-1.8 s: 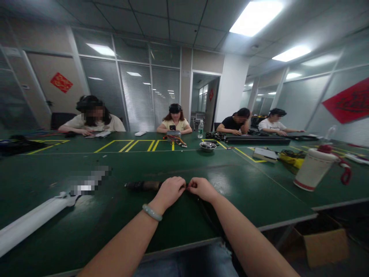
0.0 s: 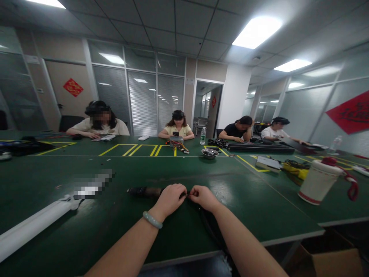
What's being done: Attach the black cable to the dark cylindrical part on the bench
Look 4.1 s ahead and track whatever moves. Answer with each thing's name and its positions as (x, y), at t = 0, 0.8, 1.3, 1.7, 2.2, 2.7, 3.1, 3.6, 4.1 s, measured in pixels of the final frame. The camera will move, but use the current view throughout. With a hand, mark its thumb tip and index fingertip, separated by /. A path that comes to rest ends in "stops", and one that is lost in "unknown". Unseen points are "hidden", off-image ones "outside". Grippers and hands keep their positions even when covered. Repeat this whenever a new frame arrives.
left hand: (184, 196)/(186, 195) (184, 196)/(185, 196) (184, 196)/(185, 196) (184, 196)/(185, 196) (184, 196)/(185, 196) (185, 196)/(186, 196) (185, 196)/(186, 196) (184, 196)/(185, 196) (184, 195)/(188, 181)
right hand: (191, 198)/(191, 197) (190, 197)/(190, 197) (191, 197)/(191, 197) (190, 195)/(191, 196) (189, 198)/(191, 197) (189, 194)/(190, 194) (189, 195)/(190, 194) (188, 195)/(190, 194) (192, 191)/(193, 189)

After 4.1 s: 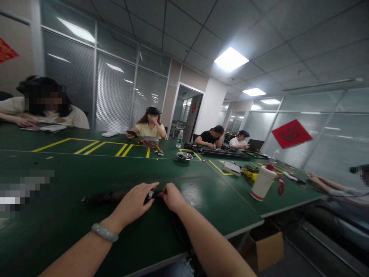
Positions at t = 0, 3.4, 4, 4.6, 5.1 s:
dark cylindrical tool: (122, 198) (237, 189) (225, 187) (153, 204) (124, 201)
black cable: (178, 229) hidden hidden (192, 229) (183, 219)
left hand: (152, 200)/(159, 185) (154, 204)/(157, 197) (153, 204)/(155, 199) (158, 219)/(165, 190) (151, 209)/(155, 193)
right hand: (161, 195)/(163, 193) (236, 194)/(240, 203) (220, 193)/(222, 199) (166, 214)/(172, 210) (159, 201)/(161, 190)

